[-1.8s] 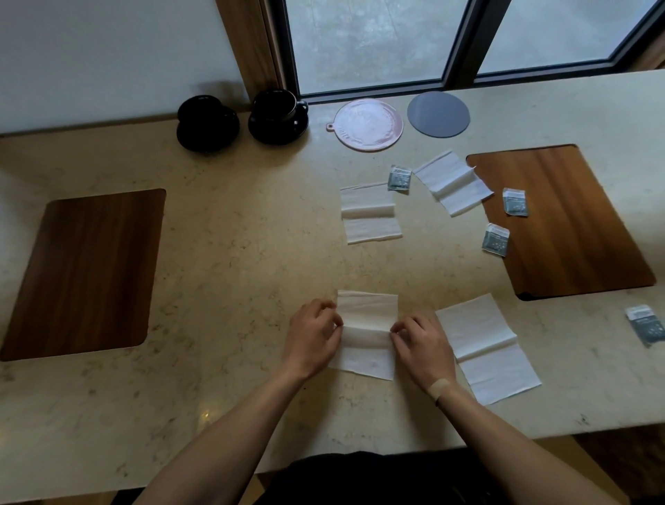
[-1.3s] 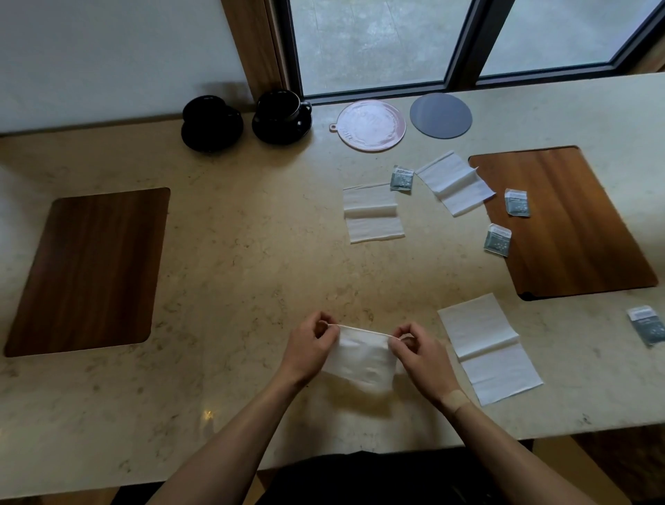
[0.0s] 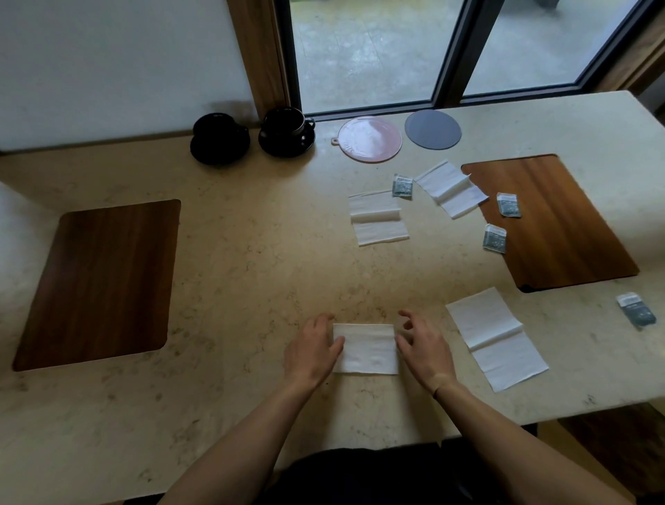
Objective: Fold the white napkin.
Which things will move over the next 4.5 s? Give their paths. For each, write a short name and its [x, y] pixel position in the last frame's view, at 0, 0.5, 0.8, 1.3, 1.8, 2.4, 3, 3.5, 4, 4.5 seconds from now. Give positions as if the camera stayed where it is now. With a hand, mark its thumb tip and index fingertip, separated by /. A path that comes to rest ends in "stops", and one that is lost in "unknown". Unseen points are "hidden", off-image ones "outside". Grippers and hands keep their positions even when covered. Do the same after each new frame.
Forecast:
white paper napkin: [497, 338] [497, 338] [497, 338] [503, 337] [505, 338] [491, 336] [391, 356] [367, 349] stops
left hand: [343, 332]/[334, 313] [423, 341]/[415, 331] [474, 344]/[462, 335] [486, 342]/[476, 338] [481, 336]/[476, 334] [459, 326]/[461, 328] [376, 348]/[367, 338] [340, 341]/[339, 338] [338, 338]/[336, 334] [339, 339]/[336, 333]
right hand: [398, 333]/[400, 311] [459, 331]/[455, 320] [505, 332]/[500, 318] [519, 336]/[520, 330] [521, 332]/[522, 329] [507, 319]/[511, 320] [412, 345]/[411, 340] [394, 340]/[394, 330] [389, 338]/[391, 322] [390, 338]/[394, 321]

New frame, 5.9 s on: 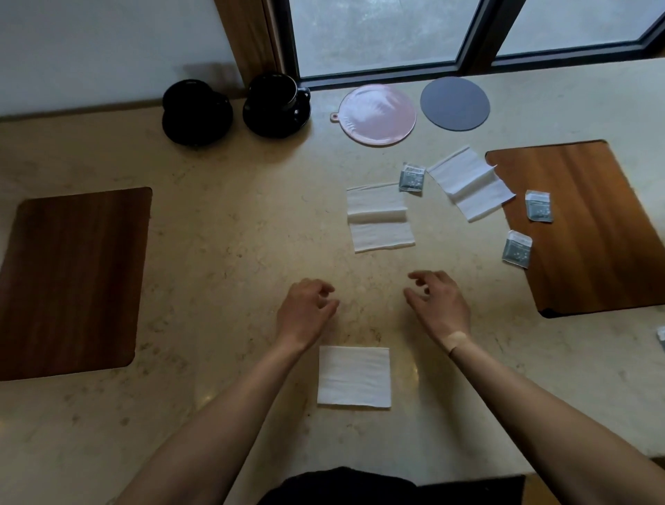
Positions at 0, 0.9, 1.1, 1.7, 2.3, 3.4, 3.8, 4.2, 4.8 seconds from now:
white paper napkin: [379, 217] [377, 219] [378, 224] [371, 294] [354, 374] stops
left hand: [337, 294]/[333, 286] [353, 213]/[352, 213] [353, 220]/[352, 221] [343, 279]/[341, 281] [327, 365]/[319, 354] [323, 367]/[319, 353] [324, 366]/[319, 351] [324, 368]/[320, 352] [325, 366]/[318, 347]
right hand: [407, 286]/[410, 272] [400, 213]/[399, 212] [401, 221]/[399, 219] [399, 291]/[396, 288] [373, 377]/[370, 366] [383, 370]/[385, 370] [381, 372]/[387, 373] [382, 372]/[390, 375] [383, 373]/[395, 366]

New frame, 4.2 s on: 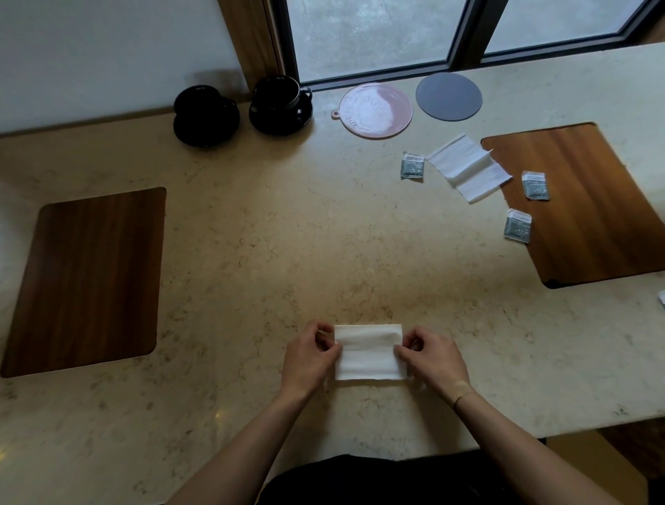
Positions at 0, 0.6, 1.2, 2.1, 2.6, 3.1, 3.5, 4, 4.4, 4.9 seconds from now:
white paper napkin: [470, 168] [470, 168] [470, 168] [470, 168] [468, 167] [469, 162] [470, 165] [477, 190] [437, 269] [389, 341]
left hand: [339, 345]/[335, 331] [341, 344]/[333, 326] [373, 296]/[365, 288] [458, 185]/[443, 177] [461, 168]/[449, 161] [460, 166]/[449, 164] [460, 163]/[454, 164] [454, 187]/[457, 189] [407, 255]/[407, 258] [369, 336]/[365, 327]
right hand: [396, 347]/[404, 350] [396, 348]/[408, 341] [430, 286]/[438, 285] [489, 165]/[487, 138] [487, 154]/[483, 148] [490, 148]/[488, 146] [489, 156]/[488, 153] [500, 179]/[498, 180] [457, 265]/[454, 262] [407, 354]/[406, 337]

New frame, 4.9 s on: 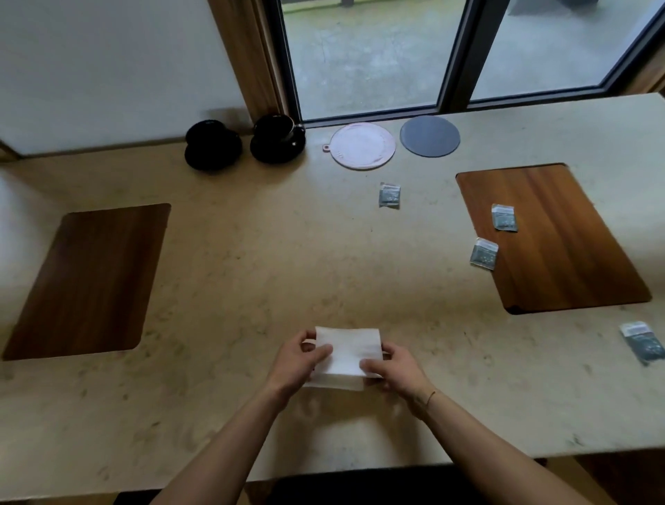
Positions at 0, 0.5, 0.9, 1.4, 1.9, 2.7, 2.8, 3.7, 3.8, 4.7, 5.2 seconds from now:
white paper napkin: [348, 352] [328, 363] [329, 363] [328, 361] [328, 360] [326, 357] [326, 357] [323, 360] [325, 361] [448, 237] [429, 202]
left hand: [328, 345]/[326, 336] [305, 360]/[306, 352] [301, 355]/[302, 354] [302, 354]/[302, 355] [304, 353]/[303, 355] [306, 349]/[295, 336] [307, 345]/[297, 325] [313, 346]/[312, 338] [314, 351]/[312, 347] [402, 225]/[409, 238] [383, 196]/[388, 208]
right hand: [362, 364]/[364, 348] [355, 368]/[358, 375] [356, 366]/[359, 372] [356, 363]/[359, 368] [355, 362]/[360, 367] [354, 356]/[366, 351] [355, 347]/[366, 334] [348, 350]/[348, 341] [349, 353]/[350, 347] [447, 216]/[445, 226] [427, 187]/[426, 197]

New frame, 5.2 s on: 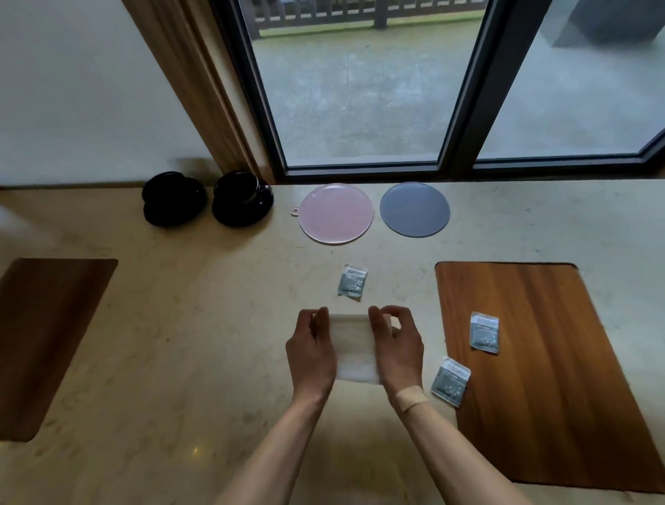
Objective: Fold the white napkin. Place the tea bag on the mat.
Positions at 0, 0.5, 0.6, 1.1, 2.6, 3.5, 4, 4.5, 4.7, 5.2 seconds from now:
white paper napkin: [354, 348] [342, 275] [340, 257] [337, 217] [335, 208] stops
left hand: [319, 309]/[326, 322] [312, 259]/[318, 267] [311, 250]/[315, 253] [312, 210]/[313, 213] [312, 210]/[308, 208] [378, 406]/[375, 392] outside/[520, 486] [487, 422]/[454, 399] [472, 398]/[439, 374] [462, 386]/[435, 363]
right hand: [373, 305]/[376, 312] [351, 253]/[350, 259] [350, 242]/[349, 246] [349, 206]/[354, 203] [356, 203]/[359, 198] [465, 411]/[477, 391] outside/[639, 491] outside outside outside

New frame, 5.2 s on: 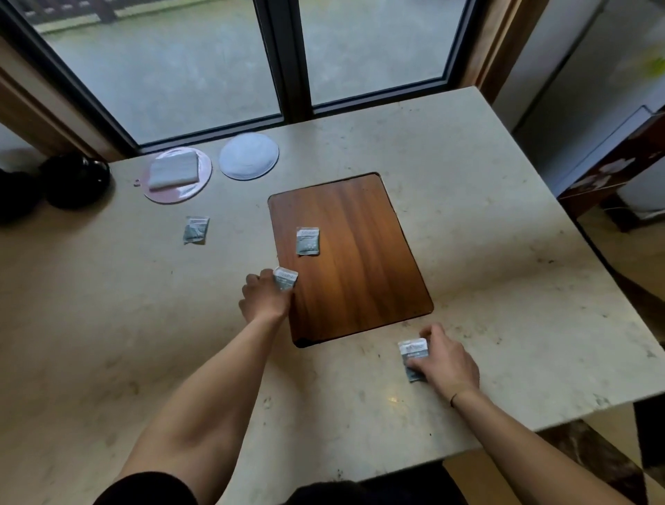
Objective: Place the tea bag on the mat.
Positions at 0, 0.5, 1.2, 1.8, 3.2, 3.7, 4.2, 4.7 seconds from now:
green and white tea bag: [415, 358] [407, 353] [306, 255] [305, 239] [281, 220] [260, 159] [260, 145] [263, 149]
green and white tea bag: [284, 280] [283, 279] [203, 255] [196, 230] [195, 219] [215, 174] [234, 157] [234, 160]
green and white tea bag: [308, 242] [308, 242] [308, 242] [308, 242] [287, 222] [267, 162] [265, 148] [268, 152]
green and white tea bag: [195, 230] [195, 230] [195, 230] [195, 230] [192, 217] [212, 172] [232, 155] [234, 159]
left hand: [290, 286]/[271, 276] [285, 287]/[275, 285] [198, 254]/[199, 257] [189, 227]/[186, 229] [195, 213]/[190, 215] [214, 169]/[208, 169] [231, 150]/[225, 152] [230, 153]/[217, 146]
right hand: [408, 357]/[423, 337] [404, 360]/[414, 344] [308, 258]/[314, 250] [308, 239]/[320, 235] [284, 220]/[293, 213] [263, 159]/[268, 150] [262, 146]/[267, 136] [264, 146]/[275, 137]

